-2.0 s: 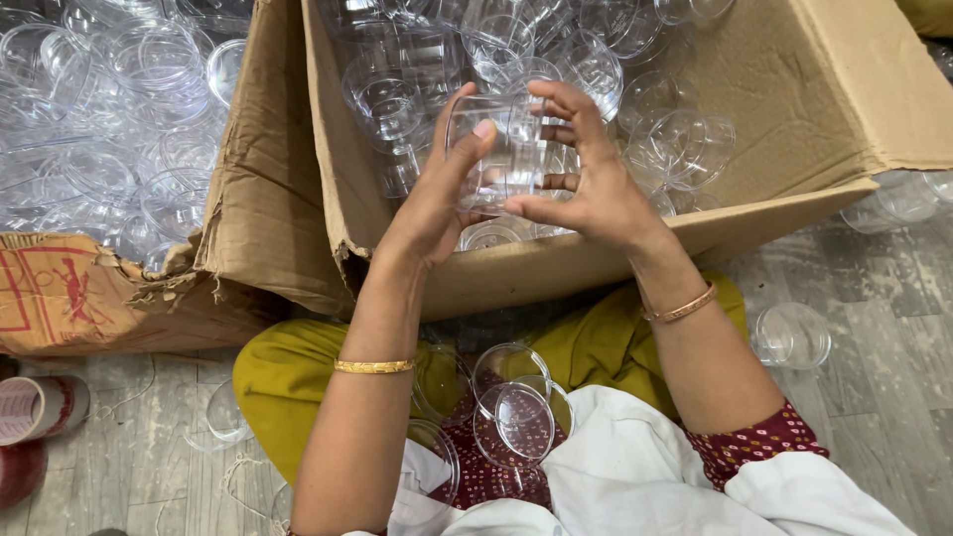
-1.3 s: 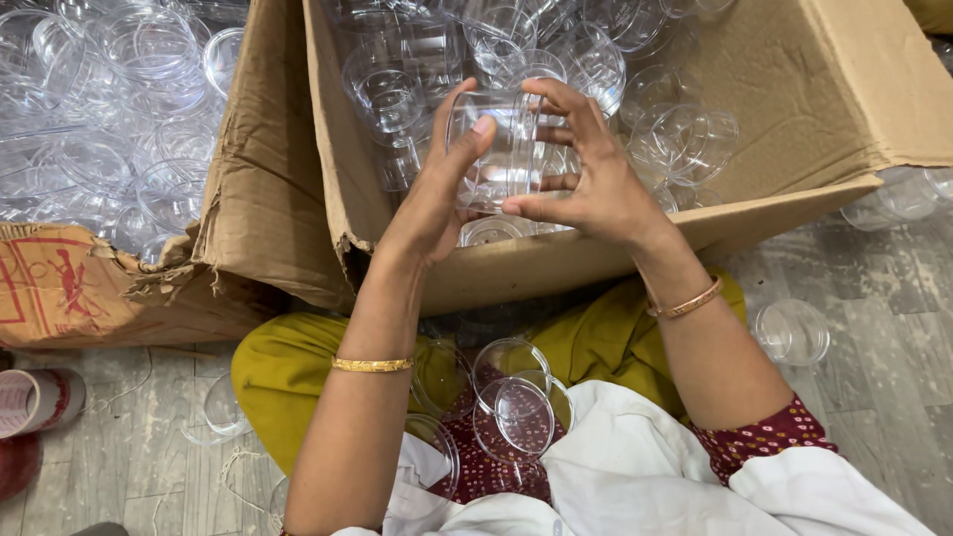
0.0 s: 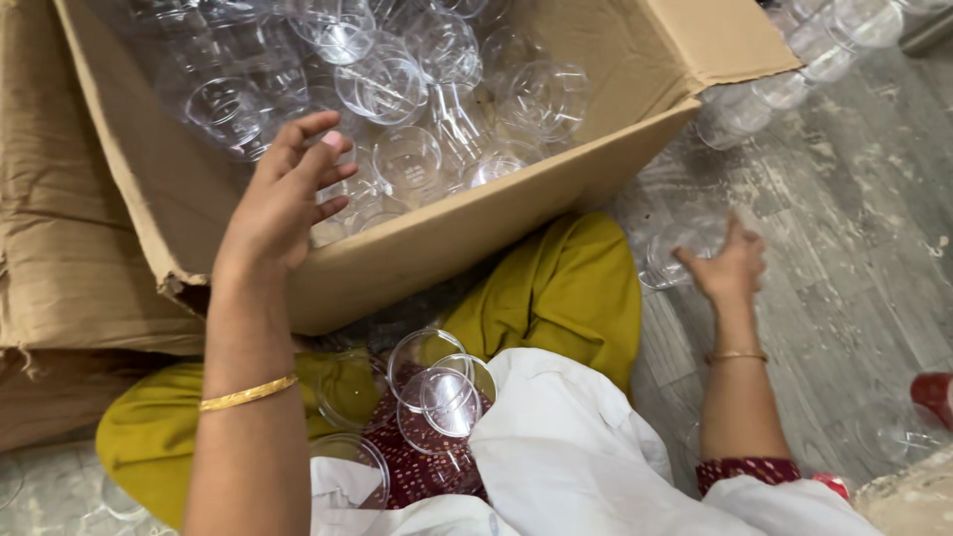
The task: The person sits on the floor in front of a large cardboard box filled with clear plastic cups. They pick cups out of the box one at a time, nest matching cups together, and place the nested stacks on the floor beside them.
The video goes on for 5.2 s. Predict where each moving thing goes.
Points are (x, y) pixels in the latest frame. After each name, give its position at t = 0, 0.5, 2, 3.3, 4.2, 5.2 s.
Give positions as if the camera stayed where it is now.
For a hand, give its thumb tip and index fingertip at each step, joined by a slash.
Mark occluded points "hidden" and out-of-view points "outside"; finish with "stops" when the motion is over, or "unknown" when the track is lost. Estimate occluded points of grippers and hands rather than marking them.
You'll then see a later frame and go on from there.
clear plastic cup: (709, 243) (701, 253) (693, 277) stops
clear plastic cup: hidden hidden (320, 113) (349, 65) (320, 96) (335, 75)
clear round plastic lid: hidden hidden (429, 170) (431, 17) (397, 72) (396, 62)
left hand: (334, 143)/(334, 119) (340, 161)/(349, 143) (283, 133)/(214, 100) (360, 128)/(360, 132) (279, 56)/(293, 22) (338, 66)/outside
right hand: (673, 254)/(734, 210) (671, 254)/(725, 221) (432, 142)/(430, 126) (493, 12)/outside (401, 98)/(409, 1) (396, 122)/outside

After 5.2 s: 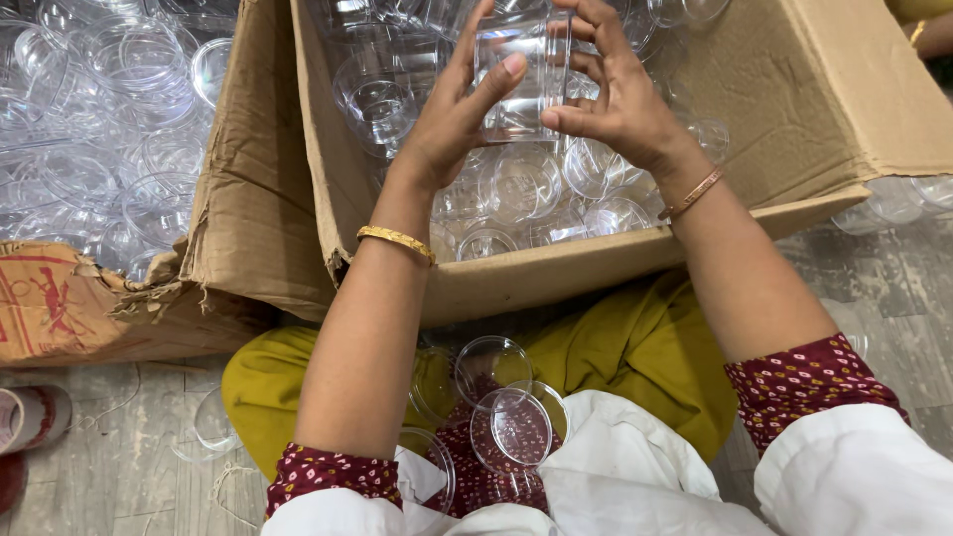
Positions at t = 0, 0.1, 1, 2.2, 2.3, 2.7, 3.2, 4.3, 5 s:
clear plastic cup: (518, 77) (517, 79) (523, 83) (860, 317) stops
clear plastic cup: hidden hidden hidden hidden hidden hidden (558, 87) (454, 51) (493, 110)
clear round plastic lid: (493, 371) (493, 371) (493, 371) (493, 371) (493, 371) (493, 371) (493, 371) (604, 214) (553, 100)
left hand: (513, 69)/(483, 3) (512, 68)/(482, 5) (511, 68)/(493, 12) (484, 73)/(471, 23) (487, 75)/(478, 28) (504, 85)/(500, 54) (561, 127)/(530, 3) (364, 33)/outside (486, 92)/(485, 36)
right hand: (545, 129)/(570, 10) (545, 128)/(571, 8) (549, 116)/(567, 5) (872, 213)/(921, 185) (773, 110)/(793, 84) (565, 155)/(548, 132) (600, 55)/(614, 31) (641, 169)/(665, 157) (524, 174)/(590, 40)

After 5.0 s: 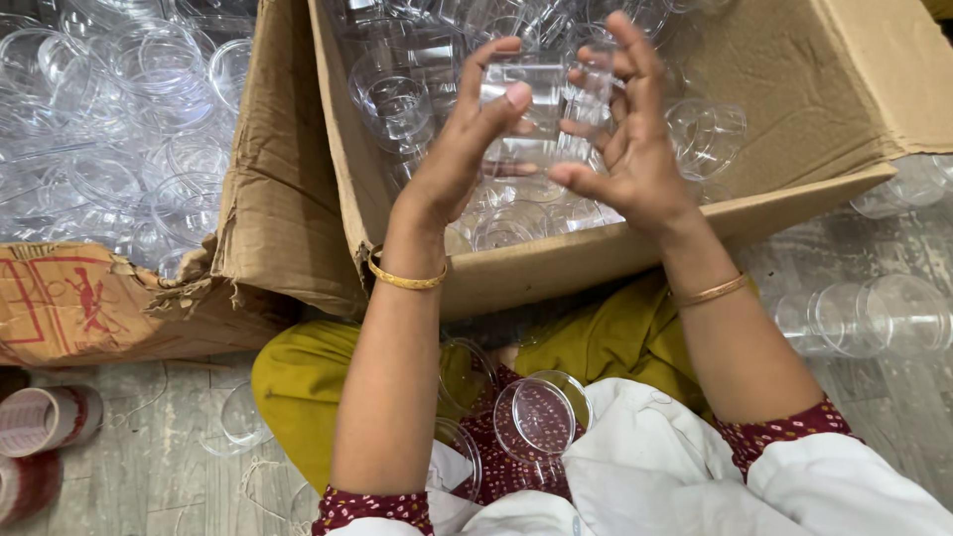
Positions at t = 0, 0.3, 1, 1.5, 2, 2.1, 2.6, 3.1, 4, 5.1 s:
clear plastic cup: (521, 116) (530, 122) (541, 121) (563, 124) (539, 126) (533, 126) (902, 147) outside outside outside
clear plastic cup: hidden hidden hidden hidden hidden hidden hidden (490, 139) (531, 101) (519, 130)
clear round plastic lid: (590, 107) (573, 122) (578, 121) hidden hidden hidden hidden hidden hidden hidden
left hand: (516, 99)/(511, 41) (523, 104)/(517, 50) (543, 131)/(516, 35) (577, 187)/(545, 68) (531, 108)/(498, 47) (535, 120)/(502, 52) (485, 195)/(496, 129) (473, 150)/(486, 140) (525, 123)/(492, 77) (542, 196)/(517, 68)
right hand: (554, 180)/(620, 42) (544, 196)/(586, 61) (552, 180)/(578, 56) (580, 158)/(588, 34) (531, 191)/(553, 75) (530, 201)/(546, 80) (874, 226)/outside outside (615, 349)/(608, 317) (560, 173)/(583, 160)

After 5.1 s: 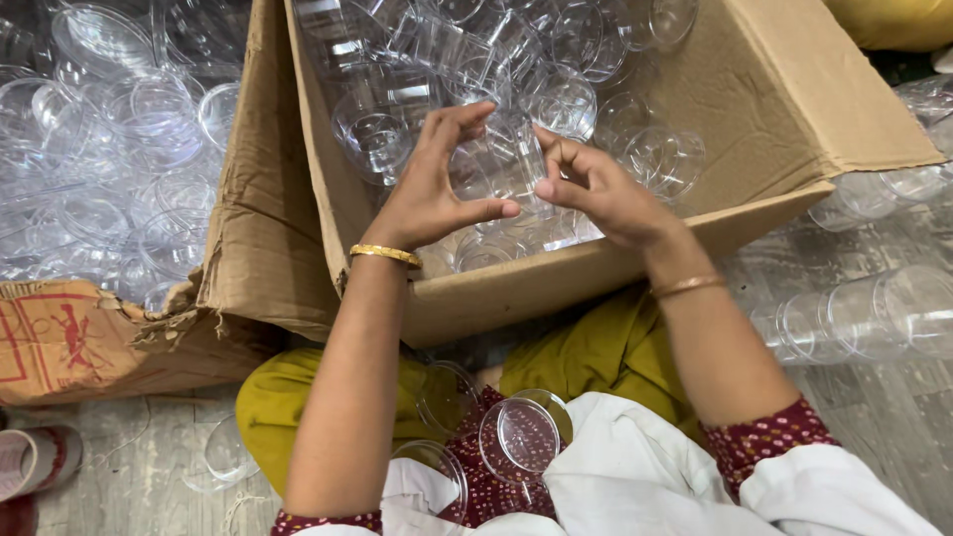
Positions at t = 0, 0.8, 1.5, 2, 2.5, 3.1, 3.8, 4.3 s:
clear plastic cup: (494, 161) (508, 167) (508, 183) (519, 160) (507, 169) outside outside outside
clear round plastic lid: (533, 161) (538, 168) (536, 181) hidden hidden hidden hidden hidden
left hand: (519, 221)/(491, 105) (538, 244)/(522, 111) (546, 242)/(540, 129) (466, 115)/(488, 92) (445, 114)/(478, 110) (351, 95)/(371, 83) (380, 107)/(400, 112) (391, 84)/(361, 54)
right hand: (535, 199)/(556, 186) (537, 218)/(551, 105) (532, 212)/(536, 127) (516, 218)/(552, 117) (513, 233)/(539, 140) (896, 282)/outside (905, 340)/outside (890, 358)/(922, 348)

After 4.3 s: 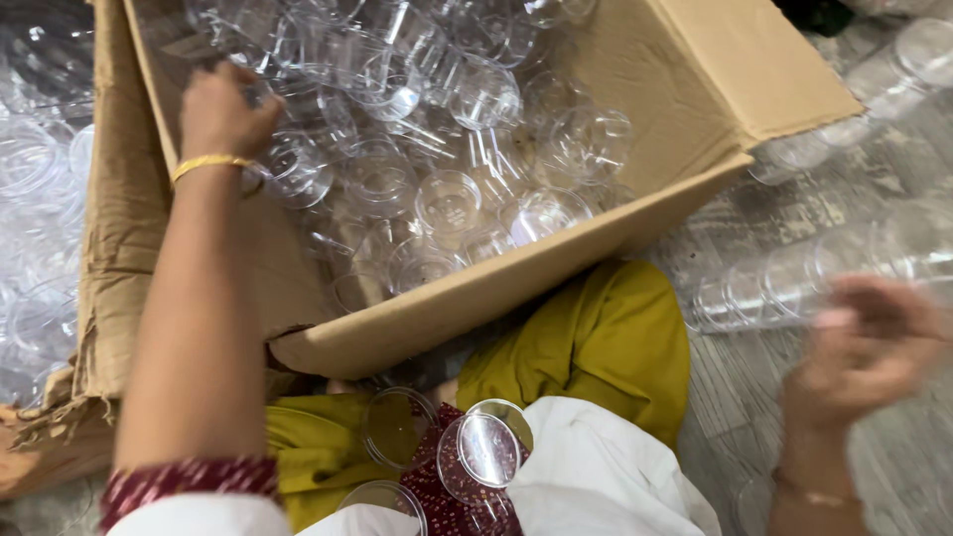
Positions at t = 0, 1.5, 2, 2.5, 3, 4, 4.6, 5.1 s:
clear plastic cup: hidden (409, 143) (360, 161) (354, 180) (405, 170) (313, 97) (286, 123) (358, 160)
clear round plastic lid: (478, 454) (489, 170) (462, 221) (503, 159) (450, 162) hidden hidden hidden
left hand: (292, 98)/(253, 69) (360, 156)/(361, 191) (290, 149)/(317, 183) (343, 137)/(322, 187) (339, 129)/(368, 172) (304, 126)/(299, 138) (242, 123)/(230, 82) (295, 122)/(292, 87)
right hand: (831, 323)/(860, 308) (460, 130)/(470, 101) (430, 215)/(417, 126) (508, 122)/(483, 114) (421, 227)/(436, 74) (423, 175)/(419, 152) (449, 205)/(425, 175) (394, 191)/(412, 146)

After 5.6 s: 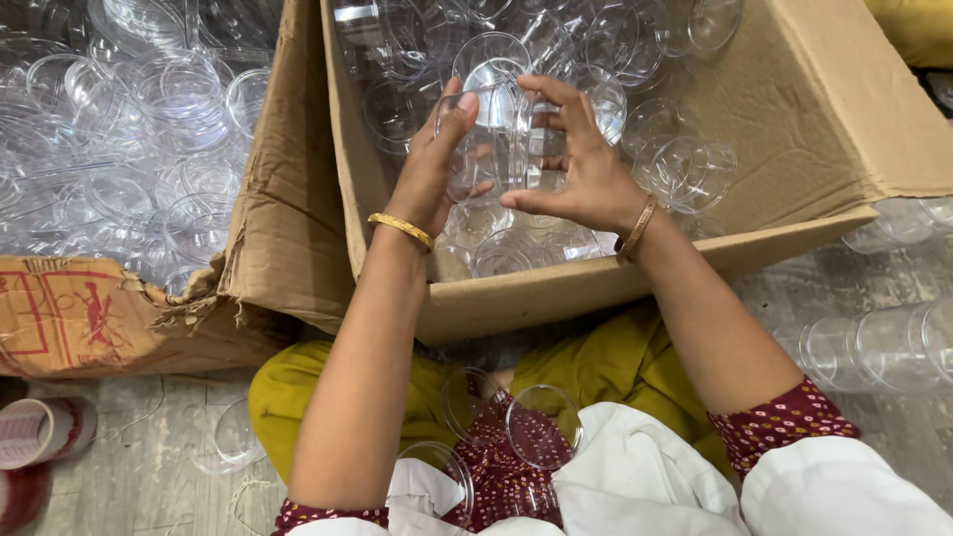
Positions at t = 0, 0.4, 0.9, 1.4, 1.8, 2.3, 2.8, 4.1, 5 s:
clear plastic cup: (479, 144) (486, 149) (487, 156) (488, 160) (524, 153) (527, 157) (523, 146) outside outside
clear round plastic lid: (517, 143) (514, 147) (512, 154) (514, 158) (546, 148) (547, 156) (542, 133) hidden hidden
left hand: (468, 106)/(457, 85) (475, 110)/(464, 88) (472, 115)/(473, 97) (475, 118)/(478, 110) (552, 223)/(530, 92) (541, 225)/(539, 101) (556, 185)/(522, 94) (516, 189)/(515, 165) (506, 194)/(503, 179)
right hand: (505, 206)/(524, 83) (501, 210)/(518, 86) (505, 220)/(513, 101) (506, 222)/(513, 106) (535, 176)/(549, 90) (539, 185)/(546, 97) (537, 185)/(546, 88) outside outside

